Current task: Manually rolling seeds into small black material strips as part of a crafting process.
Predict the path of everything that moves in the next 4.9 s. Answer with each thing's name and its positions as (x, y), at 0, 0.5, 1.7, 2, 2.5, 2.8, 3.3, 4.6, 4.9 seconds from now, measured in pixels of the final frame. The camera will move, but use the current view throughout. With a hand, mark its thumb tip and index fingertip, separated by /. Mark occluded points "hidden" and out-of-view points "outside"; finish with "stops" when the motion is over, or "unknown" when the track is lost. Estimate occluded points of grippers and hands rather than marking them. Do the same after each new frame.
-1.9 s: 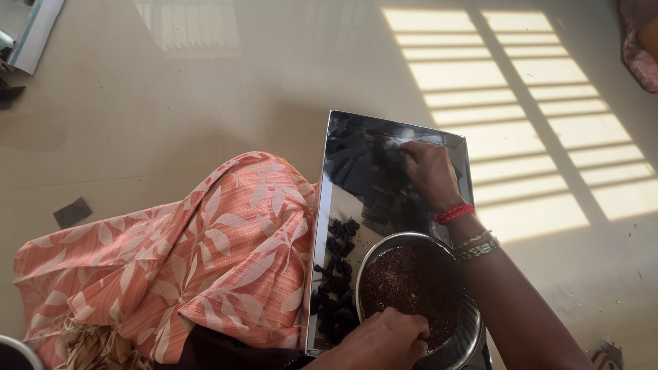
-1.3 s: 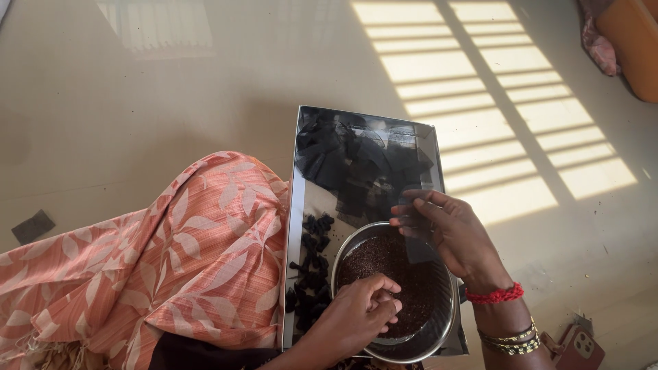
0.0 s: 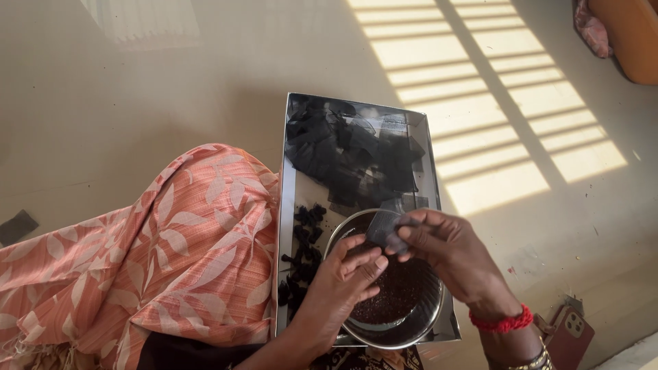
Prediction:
black sheer fabric square: (388, 228) (378, 266) (375, 282) (377, 283) (380, 285) (382, 280) (381, 276) (385, 273) (382, 266)
left hand: (382, 263)/(367, 242) (368, 261)/(375, 264) (373, 277)/(387, 275) (376, 280)/(390, 276) (377, 280)/(392, 279) (373, 277)/(390, 276) (375, 278)/(391, 278) (369, 268)/(377, 266) (370, 267)/(379, 263)
right hand: (408, 233)/(397, 227) (404, 286)/(397, 268) (401, 276)/(387, 272) (400, 281)/(390, 272) (402, 285)/(391, 272) (422, 268)/(413, 257) (396, 276)/(390, 270) (395, 293)/(393, 262) (394, 288)/(388, 275)

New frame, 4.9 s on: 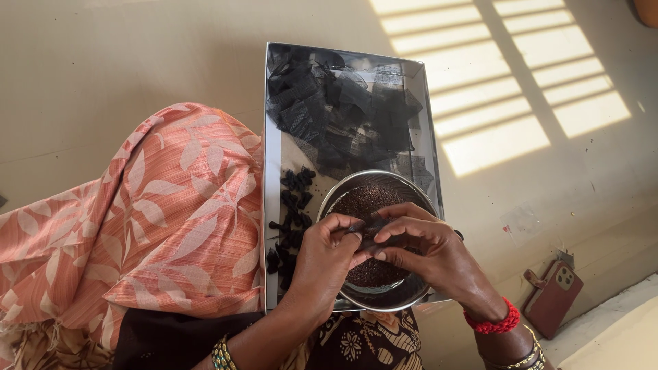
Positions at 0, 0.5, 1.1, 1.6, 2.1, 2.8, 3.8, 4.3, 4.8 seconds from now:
black sheer fabric square: (370, 232) (372, 233) (378, 224) (376, 230) (377, 232) (376, 239) (386, 237) (384, 243) (386, 246)
left hand: (359, 234)/(367, 230) (358, 233)/(369, 234) (365, 227)/(375, 229) (373, 239)/(374, 233) (369, 236)/(374, 235) (373, 245)/(373, 241) (369, 233)/(374, 223) (381, 243)/(382, 238) (383, 247)/(384, 243)
right hand: (382, 254)/(377, 241) (383, 237)/(378, 232) (389, 227)/(387, 212) (388, 229)/(382, 223) (389, 234)/(384, 225) (381, 245)/(376, 235) (398, 236)/(388, 229) (394, 251)/(384, 238) (395, 247)/(386, 240)

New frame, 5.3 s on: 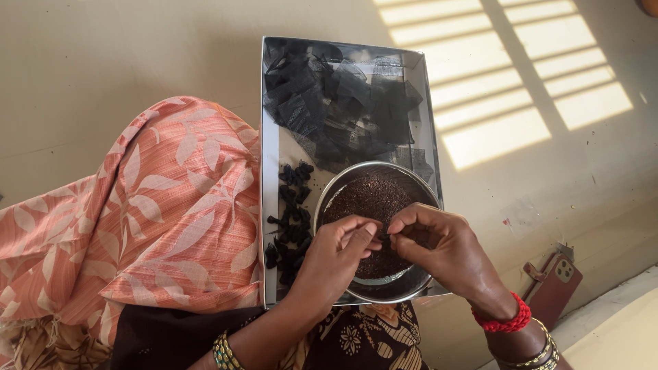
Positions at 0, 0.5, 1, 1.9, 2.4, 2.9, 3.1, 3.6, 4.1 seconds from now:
black sheer fabric square: (386, 238) (387, 248) (386, 240) (392, 247) (391, 252) (385, 245) (383, 244) (390, 255) (383, 249)
left hand: (372, 228)/(381, 227) (385, 253)/(388, 249) (377, 237)/(385, 229) (388, 251)/(393, 249) (388, 259)/(391, 248) (381, 249)/(381, 246) (380, 244)/(381, 241) (385, 256)/(382, 256) (384, 261)/(384, 241)
right hand: (394, 244)/(390, 236) (392, 248)/(389, 247) (397, 241)/(393, 234) (400, 248)/(395, 245) (396, 252)/(393, 244) (398, 250)/(385, 237) (397, 257)/(385, 234) (393, 253)/(393, 261) (386, 249)/(387, 253)

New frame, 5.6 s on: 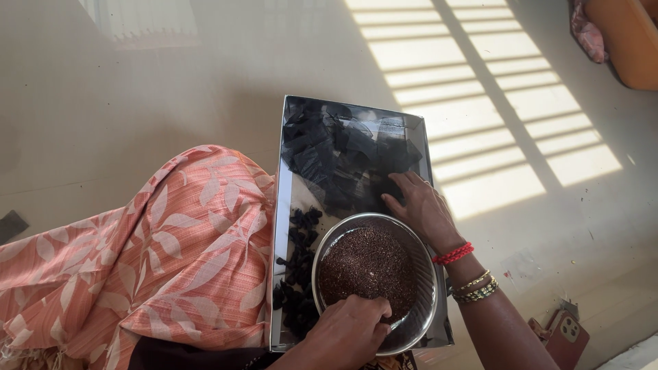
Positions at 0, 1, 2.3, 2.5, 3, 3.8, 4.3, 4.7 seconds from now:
black sheer fabric square: hidden (379, 268) (368, 278) (370, 279) (376, 280) stops
left hand: (387, 330)/(385, 322) (372, 265)/(376, 264) (365, 272)/(379, 280) (366, 275)/(381, 281) (365, 275)/(384, 278) stops
right hand: (385, 198)/(392, 179) (398, 262)/(388, 264) (393, 273)/(377, 272) (391, 278)/(379, 273) (415, 273)/(404, 264) (393, 275)/(389, 271) (397, 275)/(389, 269) (400, 277)/(392, 273)

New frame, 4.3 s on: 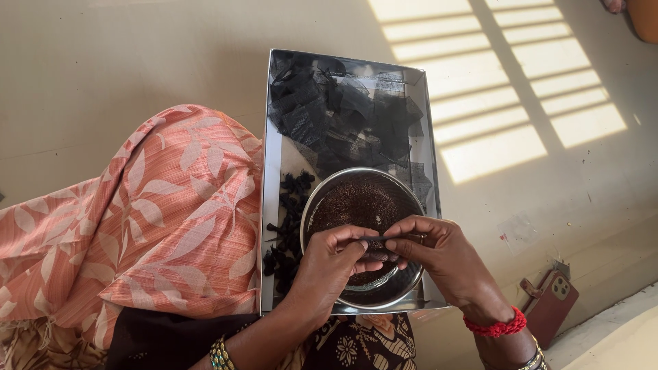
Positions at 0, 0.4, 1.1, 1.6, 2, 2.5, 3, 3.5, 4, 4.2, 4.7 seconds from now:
black sheer fabric square: (374, 246) (378, 249) (375, 242) (380, 235) (382, 241) (379, 245) (385, 242) (387, 240) (386, 246) (386, 250) (387, 254)
left hand: (365, 241)/(380, 241) (364, 241)/(379, 243) (362, 240)/(375, 244) (366, 236)/(380, 233) (374, 242)/(378, 237) (377, 250)/(378, 246) (376, 247)/(379, 235) (374, 239)/(377, 220) (386, 252)/(385, 242) (384, 251)/(385, 248) (381, 253)/(386, 253)
right hand: (393, 244)/(386, 238) (396, 246)/(388, 242) (390, 265)/(377, 235) (399, 241)/(390, 233) (398, 244)/(389, 236) (388, 249)/(381, 244) (391, 244)/(380, 234) (401, 239)/(392, 230) (397, 245)/(390, 237) (394, 255)/(384, 242) (398, 265)/(386, 248)

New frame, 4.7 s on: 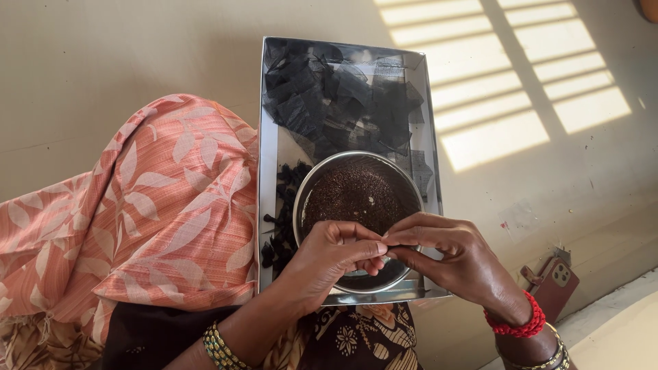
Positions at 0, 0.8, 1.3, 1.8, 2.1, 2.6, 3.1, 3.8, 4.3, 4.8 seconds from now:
left hand: (379, 245)/(385, 246) (379, 252)/(378, 252) (381, 253)/(386, 255) (389, 262)/(383, 264) (384, 249)/(385, 252) (385, 249)/(387, 250) (382, 256)/(383, 254) (380, 251)/(378, 248) (385, 261)/(384, 262) (386, 255)/(384, 243)
right hand: (397, 258)/(384, 241) (394, 254)/(382, 243) (400, 271)/(395, 259) (398, 253)/(395, 251) (398, 248)/(393, 243) (391, 251)/(389, 249) (395, 245)/(391, 245) (391, 260)/(381, 238) (397, 251)/(389, 255) (390, 252)/(383, 247)

